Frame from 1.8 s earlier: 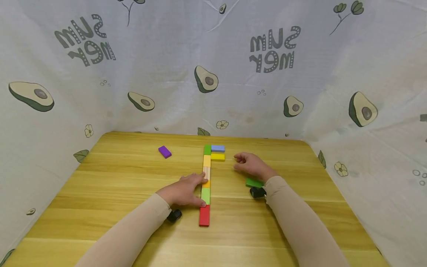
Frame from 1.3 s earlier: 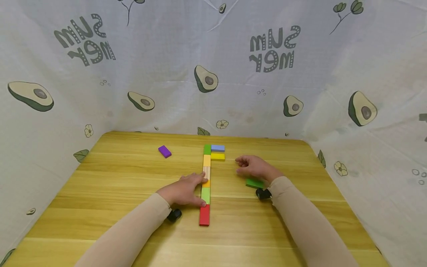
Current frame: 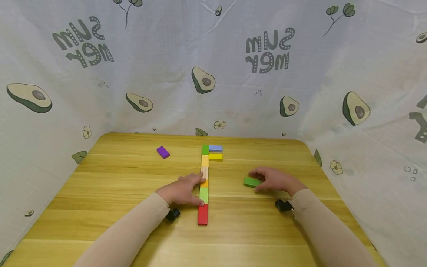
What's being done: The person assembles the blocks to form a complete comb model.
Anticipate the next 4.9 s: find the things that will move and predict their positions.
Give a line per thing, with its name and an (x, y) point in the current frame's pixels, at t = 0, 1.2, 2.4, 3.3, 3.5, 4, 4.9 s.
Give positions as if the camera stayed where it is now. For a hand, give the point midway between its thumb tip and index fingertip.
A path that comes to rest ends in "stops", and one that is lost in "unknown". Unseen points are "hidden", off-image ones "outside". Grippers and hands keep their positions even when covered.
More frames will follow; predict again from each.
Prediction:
green rectangular block: (252, 182) (252, 182) (245, 170) (220, 165) (219, 166) stops
right hand: (260, 183) (262, 185) (255, 174) (230, 167) (228, 168) stops

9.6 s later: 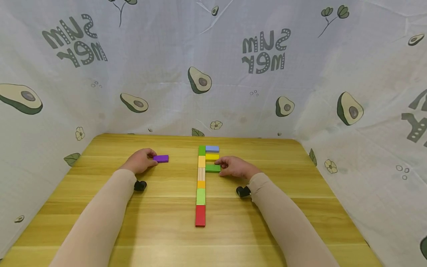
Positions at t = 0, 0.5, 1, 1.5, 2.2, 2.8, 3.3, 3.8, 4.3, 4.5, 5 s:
purple rectangular block: (161, 159) (161, 157) (177, 163) (197, 174) (211, 181) stops
left hand: (163, 160) (163, 160) (179, 166) (199, 177) (214, 184) (216, 184) (218, 184) (218, 184) (216, 187) stops

